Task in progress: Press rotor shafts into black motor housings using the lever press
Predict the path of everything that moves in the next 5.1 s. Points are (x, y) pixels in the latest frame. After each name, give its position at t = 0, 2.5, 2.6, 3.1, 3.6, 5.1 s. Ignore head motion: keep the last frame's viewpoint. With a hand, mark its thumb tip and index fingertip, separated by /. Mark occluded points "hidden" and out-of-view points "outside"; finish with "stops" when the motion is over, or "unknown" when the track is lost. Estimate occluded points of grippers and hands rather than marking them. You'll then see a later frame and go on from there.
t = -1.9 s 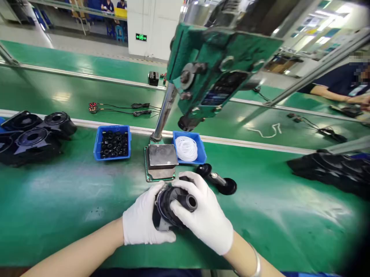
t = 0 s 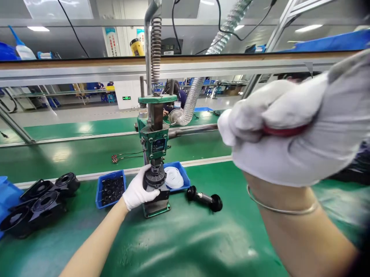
black motor housing: (155, 182) (149, 174) (150, 174) (145, 255) (143, 259) (208, 241)
black pump cover with spout: (155, 174) (149, 165) (150, 165) (146, 241) (144, 247) (203, 223)
press lever with red knob: (243, 127) hidden (204, 142) (182, 90) stops
left hand: (158, 192)/(151, 166) (159, 191)/(149, 165) (159, 193)/(149, 165) (140, 270)/(148, 232) outside/(145, 228) unknown

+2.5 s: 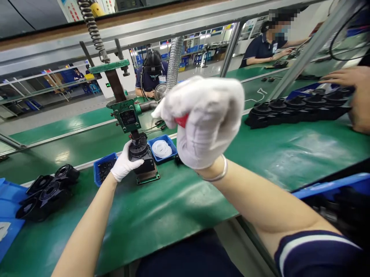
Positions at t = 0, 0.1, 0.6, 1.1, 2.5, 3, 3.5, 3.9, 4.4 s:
black motor housing: (139, 151) (139, 151) (145, 212) (142, 216) (199, 192) (259, 166) (328, 120) stops
black pump cover with spout: (138, 143) (139, 143) (145, 202) (142, 207) (195, 180) (259, 156) (335, 106) stops
press lever with red knob: hidden (166, 102) (137, 56) stops
rotor shaft with black impeller: (196, 162) (196, 162) (196, 162) (196, 162) (196, 162) (196, 162) (196, 162) (196, 163) (210, 167)
rotor shaft with black impeller: (178, 159) (178, 159) (178, 159) (178, 159) (178, 159) (178, 159) (178, 159) (182, 161) (195, 173)
left hand: (146, 160)/(135, 141) (145, 161)/(134, 142) (138, 219)/(142, 193) (145, 236)/(141, 192) unknown

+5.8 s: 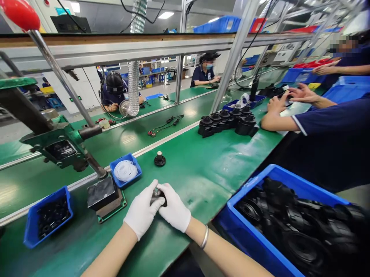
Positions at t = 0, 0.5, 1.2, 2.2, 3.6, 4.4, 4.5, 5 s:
rotor shaft with black impeller: (158, 195) (128, 222) (123, 226) (109, 237) (106, 213) (117, 196) (119, 194) (122, 188)
small black bushing: hidden hidden hidden hidden (48, 203) (81, 214) (86, 216) (114, 225)
left hand: (161, 201)/(157, 182) (123, 227)/(126, 213) (117, 231)/(122, 218) (101, 246)/(109, 228) (59, 201)/(57, 201) (118, 217)/(122, 220) (119, 217)/(121, 221) (111, 224)/(119, 220)
right hand: (162, 204)/(153, 186) (137, 223)/(133, 199) (133, 221)/(129, 202) (122, 238)/(115, 232) (117, 214)/(114, 205) (124, 205)/(122, 195) (125, 203)/(123, 193) (126, 195)/(126, 186)

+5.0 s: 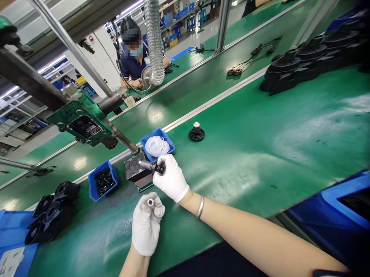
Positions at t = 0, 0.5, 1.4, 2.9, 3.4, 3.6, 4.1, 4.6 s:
rotor shaft with black impeller: (154, 167) (142, 187) (139, 192) (141, 195) (142, 192) (142, 191) (143, 188) (140, 191)
small black bushing: (151, 202) (123, 201) (122, 197) (124, 199) (126, 196) (127, 195) (129, 193) (124, 194)
black motor housing: (68, 191) (68, 191) (68, 191) (68, 191) (68, 191) (78, 194) (82, 193) (88, 180)
left hand: (147, 202)/(155, 197) (118, 201)/(126, 195) (127, 203)/(117, 184) (127, 203)/(113, 183) (59, 188)/(52, 190) (69, 192)/(65, 191) (83, 200)/(72, 185) (91, 182)/(84, 176)
right hand: (159, 174)/(158, 165) (151, 188)/(150, 181) (151, 193)/(147, 187) (149, 194)/(146, 191) unknown

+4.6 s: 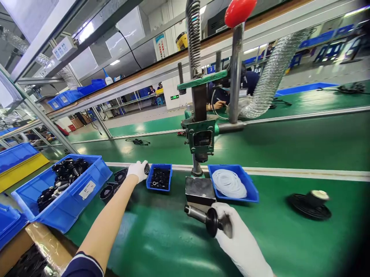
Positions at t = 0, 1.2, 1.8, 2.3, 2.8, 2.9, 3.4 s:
rotor shaft with black impeller: (207, 219) (212, 214) (218, 218) (232, 232) outside outside outside
small black bushing: (187, 209) (193, 202) (197, 205) (205, 216) (206, 262) (202, 263) hidden
black motor housing: (145, 169) (172, 225) (171, 231) (178, 240) (183, 253) (186, 257) (204, 275)
left hand: (150, 173)/(146, 165) (171, 237)/(169, 207) (174, 240)/(171, 211) (183, 247)/(180, 244) (165, 225)/(173, 223) (170, 230)/(178, 228) (194, 269)/(202, 254)
right hand: (212, 223)/(216, 220) (216, 218)/(227, 214) (222, 224)/(232, 217) (236, 239)/(252, 234) outside outside outside

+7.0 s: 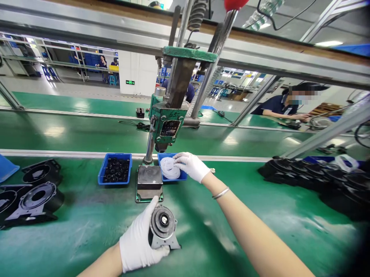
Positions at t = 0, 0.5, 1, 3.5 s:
white sealing ring: (173, 164) (174, 179) (165, 219) hidden
left hand: (162, 248)/(154, 196) (163, 243)/(151, 195) (155, 220)/(154, 224) unknown
right hand: (175, 164)/(173, 165) (181, 182)/(179, 182) (170, 235)/(170, 219) unknown

